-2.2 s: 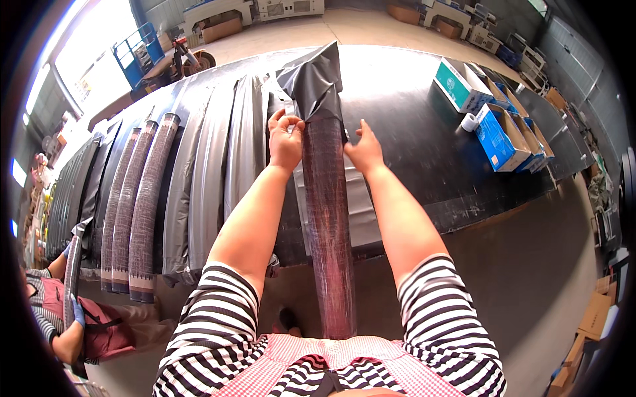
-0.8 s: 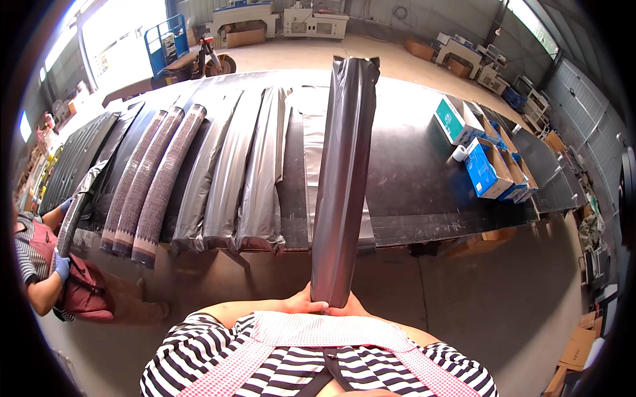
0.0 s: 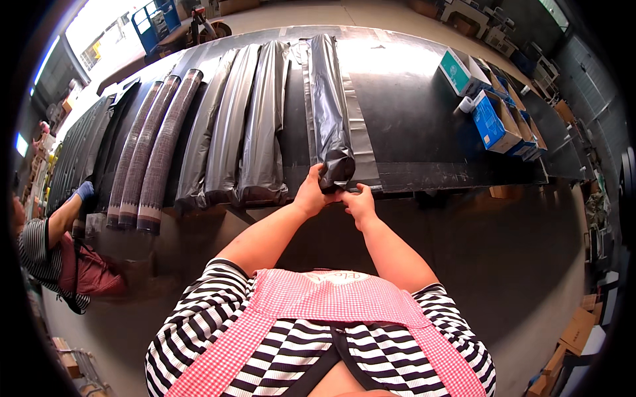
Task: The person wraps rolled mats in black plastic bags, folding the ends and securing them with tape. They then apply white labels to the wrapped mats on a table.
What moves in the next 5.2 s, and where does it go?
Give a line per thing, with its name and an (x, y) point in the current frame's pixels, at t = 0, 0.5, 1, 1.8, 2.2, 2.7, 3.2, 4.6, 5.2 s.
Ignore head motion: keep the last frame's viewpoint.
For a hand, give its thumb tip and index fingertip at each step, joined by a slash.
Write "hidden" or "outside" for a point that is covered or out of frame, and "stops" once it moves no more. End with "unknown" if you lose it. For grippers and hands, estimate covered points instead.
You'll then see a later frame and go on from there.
black plastic mat bag: (329, 109) (325, 122) (326, 122) (325, 139) (325, 140) (323, 139) (323, 124) (326, 108) (323, 112)
left hand: (337, 197)/(320, 165) (315, 208)/(302, 190) (332, 201)/(331, 200) (351, 213)/(350, 207) (350, 216)/(352, 212) (278, 274)/(276, 275) (301, 204)/(306, 194) (296, 162)/(295, 173) (298, 170)/(300, 173)
right hand: (338, 190)/(356, 183) (350, 205)/(361, 198) (349, 209)/(350, 213) (358, 216)/(356, 222) (360, 217)/(356, 221) (363, 219)/(356, 222) (352, 188)/(346, 186) (352, 172)/(351, 184) (346, 171)/(354, 166)

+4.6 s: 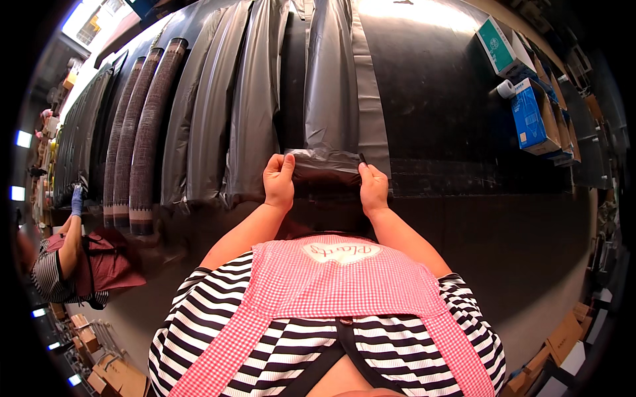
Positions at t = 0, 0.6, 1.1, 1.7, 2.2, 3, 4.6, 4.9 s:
black plastic mat bag: (331, 84) (328, 88) (327, 83) (328, 82) (328, 84) (291, 81) stops
rolled purple mat in clear film: (149, 129) (149, 129) (149, 129) (149, 129) (149, 129) (149, 129) (166, 109) (332, 146)
left hand: (290, 157)/(289, 170) (295, 160)/(298, 163) (303, 167)/(294, 158) (301, 155)/(294, 147) (300, 154)/(289, 150) (210, 198)/(210, 195) (134, 310)/(123, 279) (115, 226)/(132, 186)
right hand: (361, 165)/(358, 179) (354, 162)/(364, 155) (330, 158)/(357, 129) (328, 162)/(353, 128) (326, 164)/(352, 129) (294, 165)/(311, 135) (172, 173)/(170, 96) (505, 178)/(556, 178)

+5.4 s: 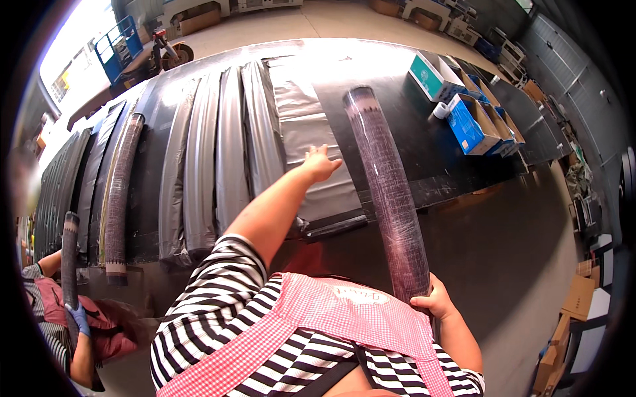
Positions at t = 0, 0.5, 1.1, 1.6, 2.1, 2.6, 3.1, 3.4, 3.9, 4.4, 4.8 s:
rolled purple mat in clear film: (389, 194) (429, 223) (407, 202) (388, 173) (430, 178) (428, 201) (421, 228) (407, 257) (405, 246) (404, 215) (355, 184)
black plastic mat bag: (310, 139) (346, 141) (341, 149) (357, 143) (371, 137) (372, 143) (366, 134) (373, 132) (393, 130) (405, 117) (358, 57)
stack of flat black plastic bags: (313, 149) (352, 149) (354, 157) (371, 152) (388, 147) stops
left hand: (341, 160)/(325, 143) (357, 163)/(335, 146) (369, 219)/(355, 194) unknown
right hand: (412, 303)/(415, 277) (438, 324)/(435, 304) (455, 261)/(430, 241) (410, 182)/(396, 184) (441, 203)/(444, 184) (437, 215)/(432, 212) (448, 314)/(453, 279) (440, 332)/(454, 306) (431, 322)/(443, 294) (421, 292)/(431, 258) (366, 225)/(390, 194)

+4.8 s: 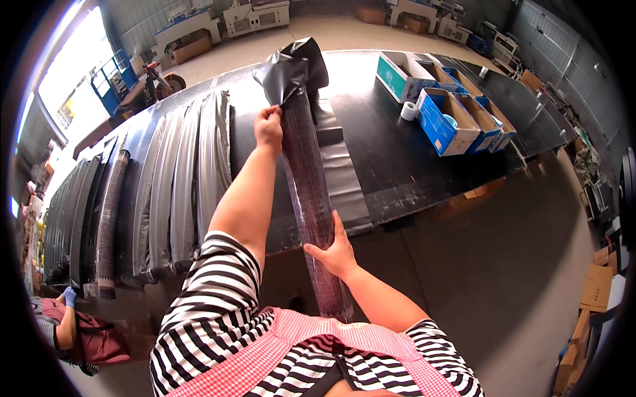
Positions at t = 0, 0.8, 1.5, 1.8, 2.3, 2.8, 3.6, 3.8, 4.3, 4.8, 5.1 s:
rolled purple mat in clear film: (311, 203) (324, 282) hidden hidden hidden hidden hidden hidden hidden hidden hidden
black plastic mat bag: (293, 71) (315, 155) (301, 139) (300, 145) (276, 168) (279, 161) (277, 178) (280, 184) (277, 187) (268, 187) (276, 196)
left hand: (278, 108)/(278, 108) (306, 258)/(305, 256) (316, 249)/(310, 231) (311, 272)/(308, 248) (289, 243)/(264, 222) (267, 228)/(260, 217) (292, 237)/(290, 225) (288, 258)/(288, 246) (303, 269)/(303, 266) (221, 335)/(222, 333) (256, 290)/(254, 288)
right hand: (308, 247)/(337, 212) (347, 250)/(341, 247) (316, 254)/(319, 233) (306, 279)/(307, 259) (286, 248)/(288, 224) (304, 243)/(302, 242) (301, 264)/(308, 267) (305, 266)/(307, 268) (310, 267)/(308, 267) (312, 273)/(310, 274) (316, 275)/(314, 276)

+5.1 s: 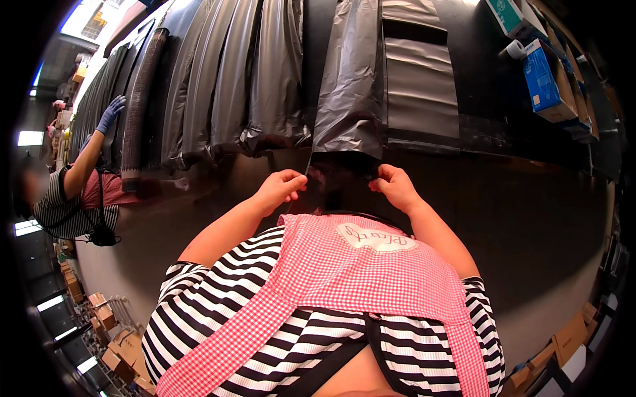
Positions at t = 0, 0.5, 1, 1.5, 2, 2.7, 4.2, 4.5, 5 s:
black plastic mat bag: (351, 79) (356, 81) (358, 69) (355, 53) (352, 49) (355, 52) (306, 34) stops
stack of flat black plastic bags: (418, 69) (418, 69) (418, 69) (418, 69) (418, 69) (418, 69) (418, 69) (418, 43) (419, 40)
left hand: (305, 184)/(301, 180) (314, 220)/(309, 221) (265, 196)/(269, 170) (321, 145)/(324, 140) (323, 142)/(329, 140) (320, 119)/(320, 134) (295, 180)/(300, 172) (309, 170)/(312, 159) (330, 173)/(329, 160)
right hand: (376, 181)/(374, 181) (376, 181)/(377, 182) (390, 177)/(392, 161) (376, 152)/(375, 145) (378, 143)/(373, 141) (382, 126)/(383, 143) (404, 97)/(422, 91) (435, 122)/(457, 120) (480, 62)/(460, 62)

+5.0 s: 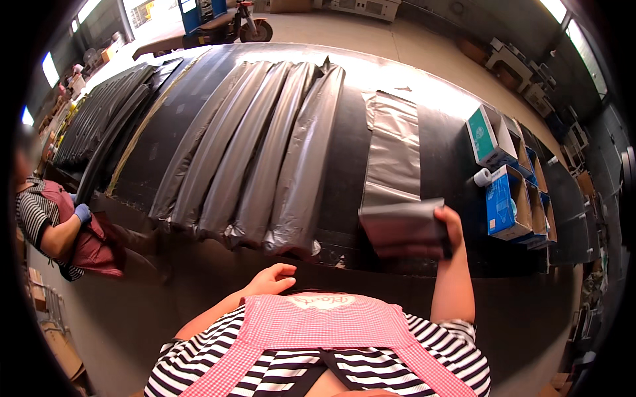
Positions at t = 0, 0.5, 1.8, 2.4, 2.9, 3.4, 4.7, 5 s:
stack of flat black plastic bags: (396, 179) (393, 145) hidden hidden hidden hidden hidden hidden
left hand: (293, 281)/(294, 269) (272, 303)/(269, 292) (144, 335)/(144, 329) (179, 395)/outside (84, 336)/(83, 336) (96, 336)/(99, 340) (58, 225)/(59, 227) (53, 160)/(52, 158)
right hand: (441, 206)/(424, 205) (385, 192)/(387, 180) (232, 282)/(235, 278) (120, 316)/(123, 313) (100, 302)/(103, 298) (78, 261)/(80, 257) (75, 194)/(78, 192) (74, 186)/(77, 185)

